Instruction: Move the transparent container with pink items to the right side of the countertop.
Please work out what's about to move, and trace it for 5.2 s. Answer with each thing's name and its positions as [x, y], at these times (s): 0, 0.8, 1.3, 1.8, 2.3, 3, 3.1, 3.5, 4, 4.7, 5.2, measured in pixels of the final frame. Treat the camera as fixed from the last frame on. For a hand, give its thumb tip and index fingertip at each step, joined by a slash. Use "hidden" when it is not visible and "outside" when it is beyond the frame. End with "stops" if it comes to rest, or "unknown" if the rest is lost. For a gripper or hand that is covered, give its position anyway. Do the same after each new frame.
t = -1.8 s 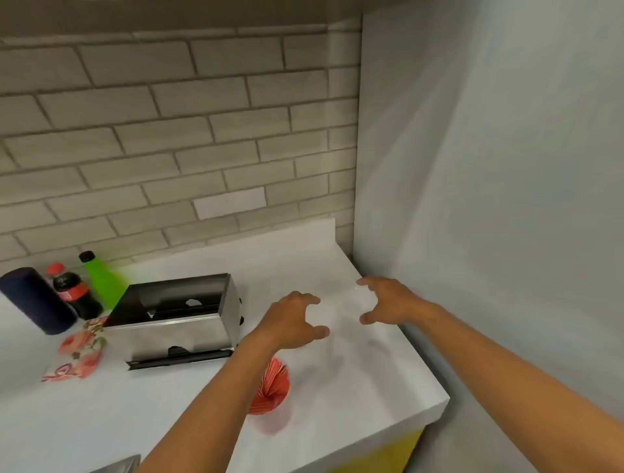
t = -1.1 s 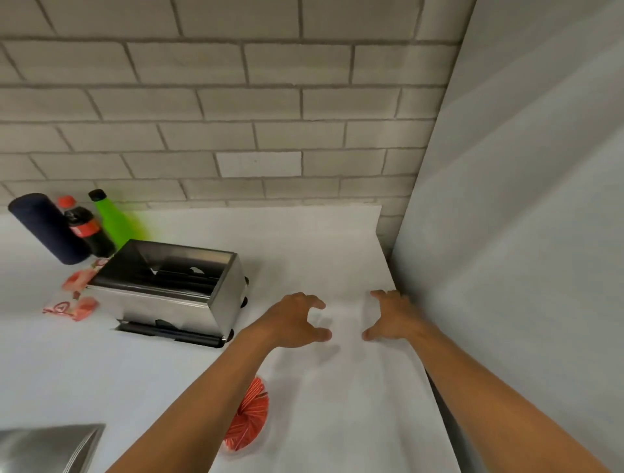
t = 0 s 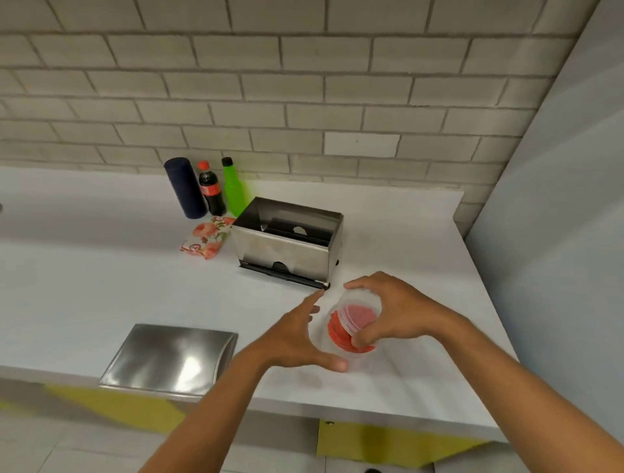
round clear plastic lid: [359, 312] [342, 326] [344, 328] [345, 329] [343, 326] [343, 330] [343, 329] [343, 328] [345, 334] stops
left hand: [348, 368]/[326, 290] [374, 368]/[338, 306] [369, 368]/[345, 325] [370, 368]/[345, 320] [371, 367]/[343, 323] [371, 366]/[343, 319] [370, 366]/[343, 321] [370, 371]/[346, 325] [367, 370]/[350, 327] [370, 373]/[349, 329] [369, 375]/[352, 328]
right hand: [355, 343]/[343, 283] [342, 358]/[325, 300] [353, 362]/[327, 297] [357, 364]/[325, 302] [342, 359]/[332, 297] [355, 362]/[325, 303] [352, 362]/[327, 302] [345, 362]/[332, 301] [370, 367]/[327, 314] [350, 365]/[334, 307] [364, 373]/[329, 305]

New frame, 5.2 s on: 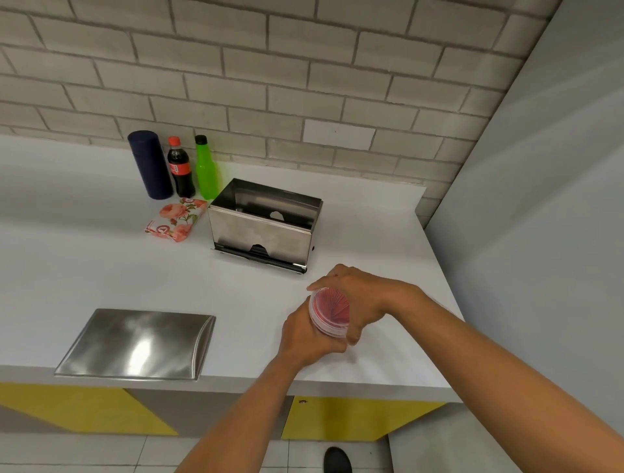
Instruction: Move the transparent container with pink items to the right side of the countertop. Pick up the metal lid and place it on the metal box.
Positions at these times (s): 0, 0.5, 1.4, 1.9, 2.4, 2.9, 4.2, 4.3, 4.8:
clear plastic container of pink sticks: [330, 316] [326, 315] [329, 312] [329, 314] [329, 317] [327, 313] [339, 307] stops
left hand: [350, 348]/[334, 305] [349, 347]/[332, 309] [347, 348]/[331, 307] [351, 347]/[331, 304] [353, 346]/[330, 301] [351, 348]/[332, 303] [70, 350]/[50, 356] [79, 351]/[56, 358] [67, 341]/[73, 353]
right hand: [349, 344]/[313, 284] [338, 339]/[316, 287] [312, 328]/[331, 286] [342, 338]/[314, 283] [348, 343]/[312, 283] [335, 335]/[312, 283] [177, 384]/[181, 308] [174, 388]/[179, 312] [183, 387]/[179, 312]

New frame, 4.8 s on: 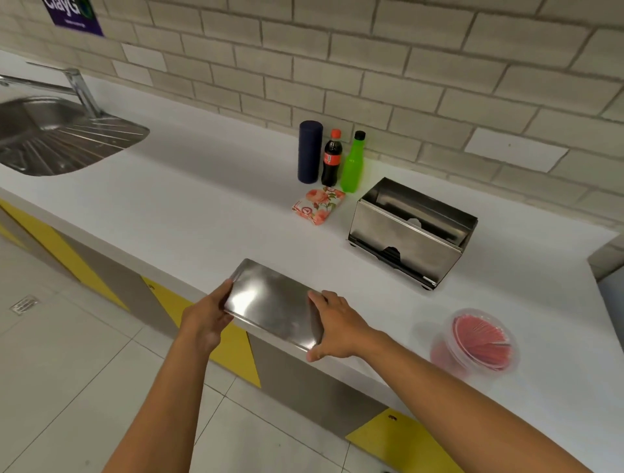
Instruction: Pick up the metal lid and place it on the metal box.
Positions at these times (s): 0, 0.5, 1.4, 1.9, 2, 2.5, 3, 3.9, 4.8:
curved stainless steel lid: [275, 303] [299, 263] [429, 204] [418, 207] [419, 207] [420, 210] [418, 211] stops
left hand: [233, 284]/[232, 295] [260, 233]/[261, 238] [401, 177]/[389, 189] [386, 178]/[380, 192] [387, 177]/[385, 184] [389, 179]/[368, 199] [387, 180]/[366, 199] [386, 182]/[366, 201] [420, 232]/[424, 215]
right hand: [306, 357]/[312, 289] [333, 333]/[355, 250] [460, 249]/[474, 198] [449, 243]/[459, 198] [448, 243]/[460, 198] [450, 246]/[466, 202] [449, 247]/[465, 202] [447, 251]/[462, 205] [483, 279]/[492, 247]

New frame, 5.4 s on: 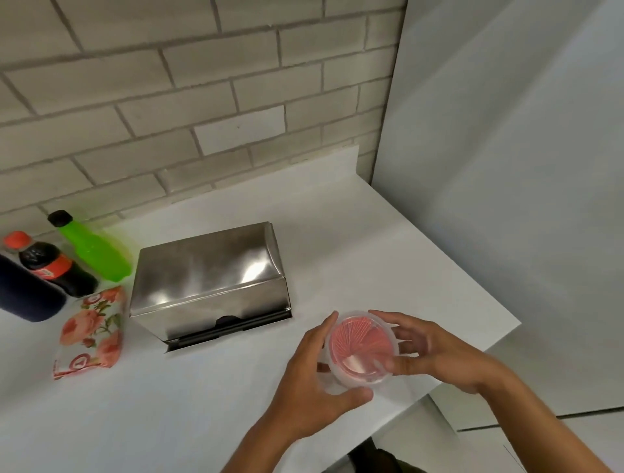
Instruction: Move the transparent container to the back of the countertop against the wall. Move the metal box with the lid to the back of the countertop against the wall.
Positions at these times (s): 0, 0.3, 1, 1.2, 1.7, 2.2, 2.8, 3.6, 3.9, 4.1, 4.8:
clear plastic container of pink sticks: [359, 351] [359, 330] [354, 250] [345, 230] [330, 198] [324, 186] stops
round clear plastic lid: [362, 346] [361, 324] [355, 241] [347, 222] [331, 189] [324, 176] stops
curved stainless steel lid: [206, 267] [206, 267] [206, 267] [206, 267] [206, 267] [206, 267] [206, 267] [212, 263] [213, 257] [217, 246] [219, 217]
stainless steel dispenser box: [213, 290] [213, 290] [213, 290] [213, 290] [213, 290] [213, 290] [213, 290] [222, 287] [222, 280] [225, 268] [229, 238]
left hand: [374, 396]/[338, 313] [373, 364]/[349, 302] [371, 264]/[336, 223] [358, 243]/[325, 208] [343, 210]/[308, 184] [337, 195]/[301, 173] [342, 185]/[293, 152] [218, 324]/[167, 235] [214, 315]/[181, 232] [217, 299]/[184, 220] [228, 262]/[193, 193]
right hand: [382, 364]/[370, 313] [381, 336]/[370, 296] [372, 242]/[361, 223] [362, 218]/[354, 205] [346, 185]/[337, 178] [336, 173]/[329, 167] [331, 158]/[334, 143] [247, 311]/[214, 239] [248, 299]/[217, 227] [250, 289]/[219, 217] [256, 255]/[227, 188]

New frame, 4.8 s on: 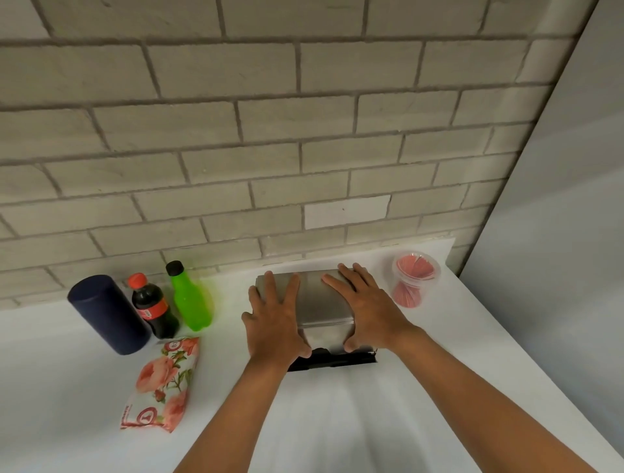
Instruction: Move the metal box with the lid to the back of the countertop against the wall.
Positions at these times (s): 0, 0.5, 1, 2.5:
curved stainless steel lid: [312, 297] [314, 291] [316, 288] [313, 275]
stainless steel dispenser box: [316, 320] [317, 313] [319, 310] [316, 298]
left hand: [311, 347]/[295, 270] [314, 338]/[295, 264] [315, 336]/[297, 264] [303, 341]/[292, 275]
right hand: [341, 347]/[326, 269] [344, 337]/[326, 262] [347, 332]/[327, 258] [350, 323]/[335, 264]

